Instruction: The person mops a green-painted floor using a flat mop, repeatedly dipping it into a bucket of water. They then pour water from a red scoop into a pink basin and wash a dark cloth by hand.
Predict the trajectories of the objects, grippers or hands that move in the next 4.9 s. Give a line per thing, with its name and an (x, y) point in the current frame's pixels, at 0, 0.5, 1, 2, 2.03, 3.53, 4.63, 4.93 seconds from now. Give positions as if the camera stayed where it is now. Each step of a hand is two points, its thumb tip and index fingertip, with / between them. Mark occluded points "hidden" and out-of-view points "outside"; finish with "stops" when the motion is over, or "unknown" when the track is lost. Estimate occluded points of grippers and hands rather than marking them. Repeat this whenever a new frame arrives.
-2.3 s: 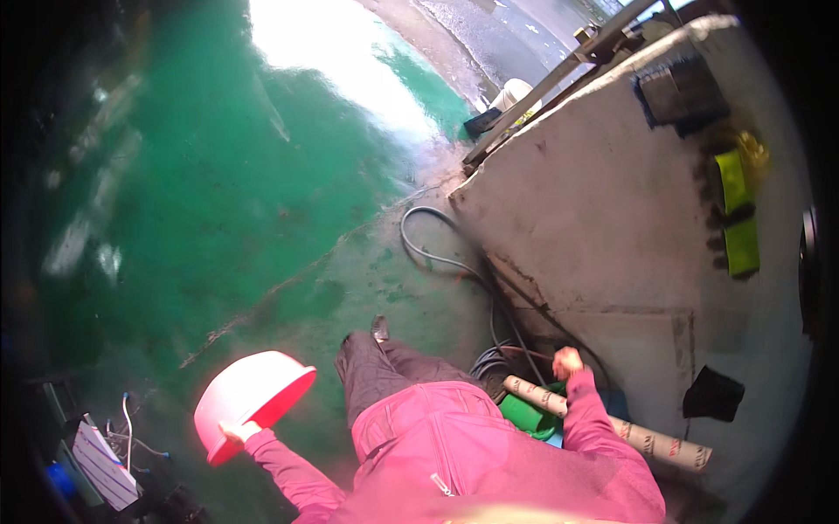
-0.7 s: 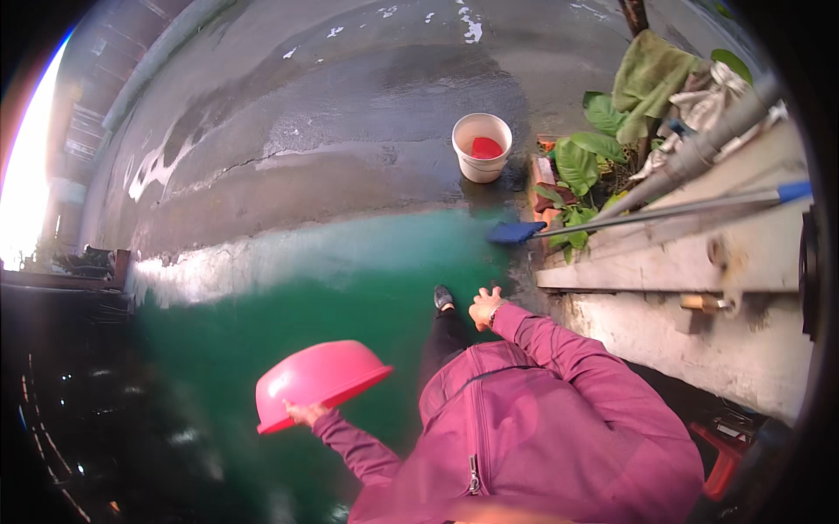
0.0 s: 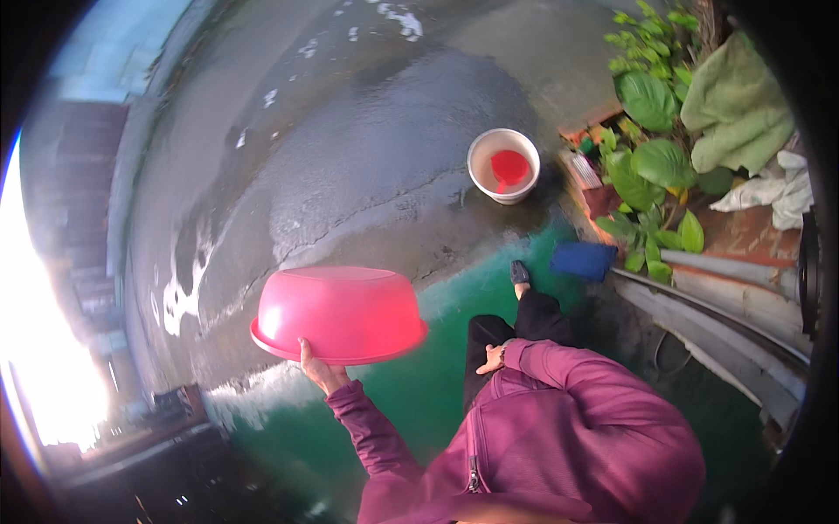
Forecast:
pink plastic basin: (340, 314) (369, 227) (405, 191) (435, 212) stops
dark brown cloth: (600, 200) (600, 200) (600, 200) (521, 177) (504, 177) (438, 222) (442, 218) (443, 217)
red plastic scoop: (509, 168) (509, 168) (509, 168) (509, 168) (509, 168) (506, 172) (442, 191) (431, 164)
left hand: (299, 337)/(305, 329) (355, 230)/(353, 229) (414, 214)/(413, 206) (459, 207)/(457, 181) (461, 199)/(456, 169) (386, 176)/(385, 172) (426, 200)/(432, 198) (437, 209)/(432, 209)
right hand: (477, 371)/(485, 351) (438, 355)/(447, 371) (554, 205)/(561, 196) (564, 165)/(567, 161) (550, 160)/(552, 155) (518, 172)/(513, 175) (456, 185)/(451, 188) (459, 174)/(450, 173)

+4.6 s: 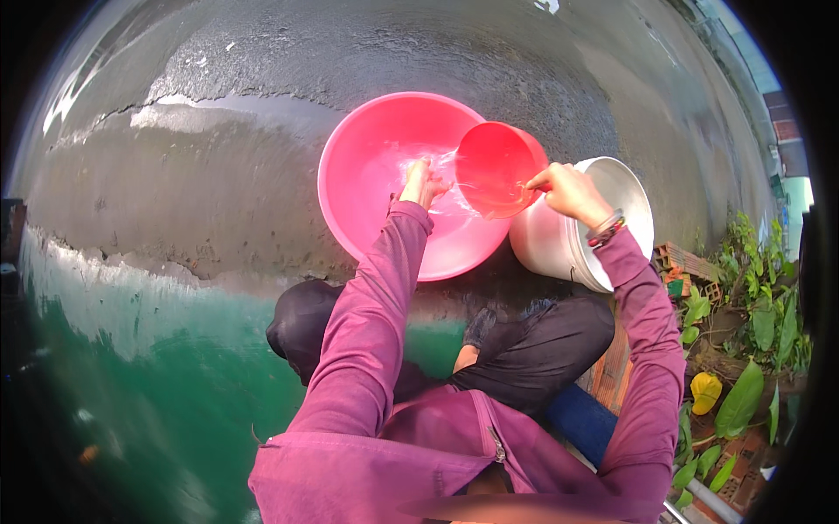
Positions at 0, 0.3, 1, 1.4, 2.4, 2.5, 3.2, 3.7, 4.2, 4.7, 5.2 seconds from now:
dark brown cloth: (421, 207) (420, 205) (481, 164) (496, 140) (422, 197) (433, 196) (459, 148) (457, 124) (417, 194) (435, 182) (440, 169)
red plastic scoop: (499, 170) (539, 113) (578, 231) (579, 224) (462, 181) (481, 159) (581, 215) stops
left hand: (428, 158)/(433, 164) (416, 185)/(406, 179) (470, 163)/(461, 160) (480, 118)/(482, 114) (420, 199)/(416, 200) (430, 198)/(428, 197) (480, 124)/(493, 94) (426, 77)/(430, 59) (364, 218)/(363, 205) (405, 194)/(405, 185) (431, 138)/(423, 137)
right hand: (553, 190)/(534, 184) (595, 182)/(576, 163) (584, 238)/(583, 239) (603, 252)/(595, 238) (495, 210)/(478, 198) (518, 203)/(500, 185) (609, 218)/(610, 195) (492, 97)/(489, 90) (438, 237)/(436, 225) (460, 205)/(450, 225) (435, 172)/(421, 162)

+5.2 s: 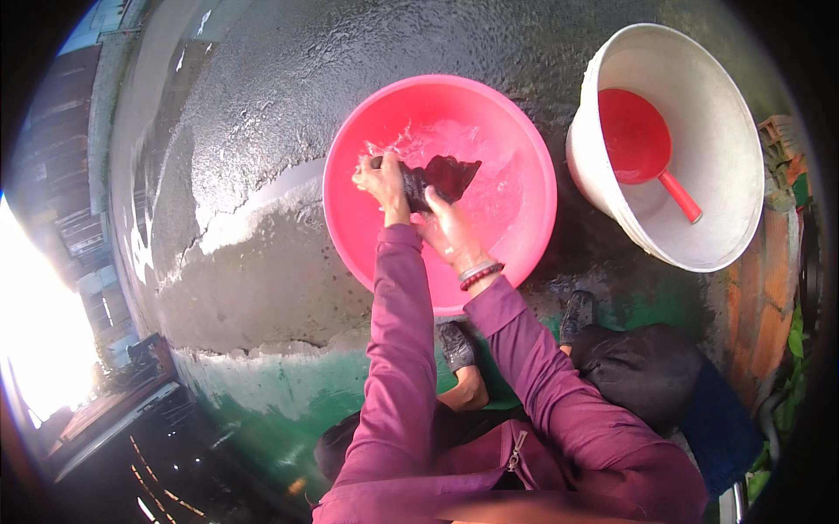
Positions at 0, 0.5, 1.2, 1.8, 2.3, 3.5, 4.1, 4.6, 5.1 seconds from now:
dark brown cloth: (430, 181) (461, 182) (448, 193) (460, 181) (446, 191) (468, 182) (450, 181) (454, 183) (437, 193)
left hand: (399, 153)/(391, 157) (464, 174)/(439, 147) (400, 173)/(409, 185) (451, 200)/(431, 189) (405, 154)/(400, 152) (429, 225)/(424, 205) (440, 217)/(435, 205) (424, 175)/(421, 173) (489, 204)/(489, 202)
right hand: (430, 184)/(412, 179) (453, 171)/(436, 173) (447, 182)/(461, 182) (480, 181)/(496, 188) (440, 183)/(427, 181) (486, 185)/(454, 181) (489, 203)/(482, 221) (443, 212)/(434, 195) (452, 201)/(453, 186)

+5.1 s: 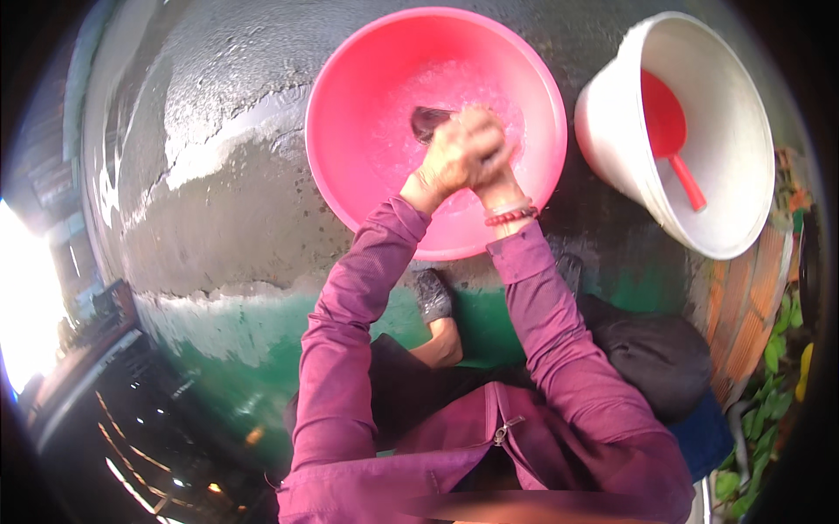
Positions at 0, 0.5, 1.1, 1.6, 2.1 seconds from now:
dark brown cloth: (438, 126) (448, 140) (473, 129) (463, 145) (401, 95)
left hand: (500, 143)/(500, 140) (412, 98)/(416, 116) (463, 145)/(449, 119) (451, 141)/(468, 133) (411, 95)/(400, 74)
right hand: (454, 137)/(456, 122) (457, 115)/(465, 128) (495, 148)/(490, 126) (469, 175)/(453, 156) (381, 114)/(375, 64)

